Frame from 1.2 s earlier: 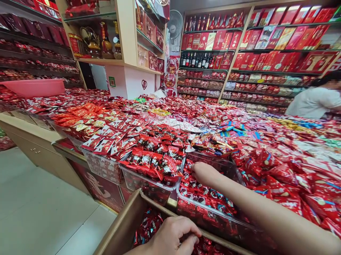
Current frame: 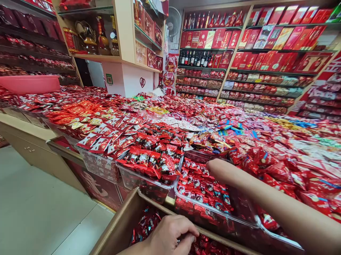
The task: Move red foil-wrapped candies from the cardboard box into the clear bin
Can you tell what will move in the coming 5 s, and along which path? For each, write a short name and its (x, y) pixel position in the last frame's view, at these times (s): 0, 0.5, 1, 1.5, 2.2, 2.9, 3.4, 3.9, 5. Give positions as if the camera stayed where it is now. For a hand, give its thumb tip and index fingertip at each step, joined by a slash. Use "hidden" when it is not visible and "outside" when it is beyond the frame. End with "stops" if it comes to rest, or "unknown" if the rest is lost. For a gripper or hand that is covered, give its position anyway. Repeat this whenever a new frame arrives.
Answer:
red foil-wrapped candy: hidden hidden (193, 218) (194, 214) (202, 195) hidden hidden hidden hidden
left hand: (189, 236)/(199, 236) (191, 228)/(196, 213) (187, 222)/(193, 218) (180, 210)/(185, 215) (193, 228)/(192, 204) (195, 248)/(205, 239) outside outside outside
right hand: (210, 173)/(212, 175) (215, 181)/(213, 185) (200, 222)/(203, 233) (202, 208)/(202, 220) (207, 188)/(202, 189) (206, 174)/(208, 175) (205, 179)/(208, 179) unknown

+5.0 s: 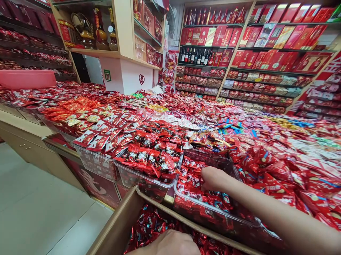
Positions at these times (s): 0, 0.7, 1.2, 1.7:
right hand: (205, 190)/(205, 182) (206, 182)/(205, 180) unknown

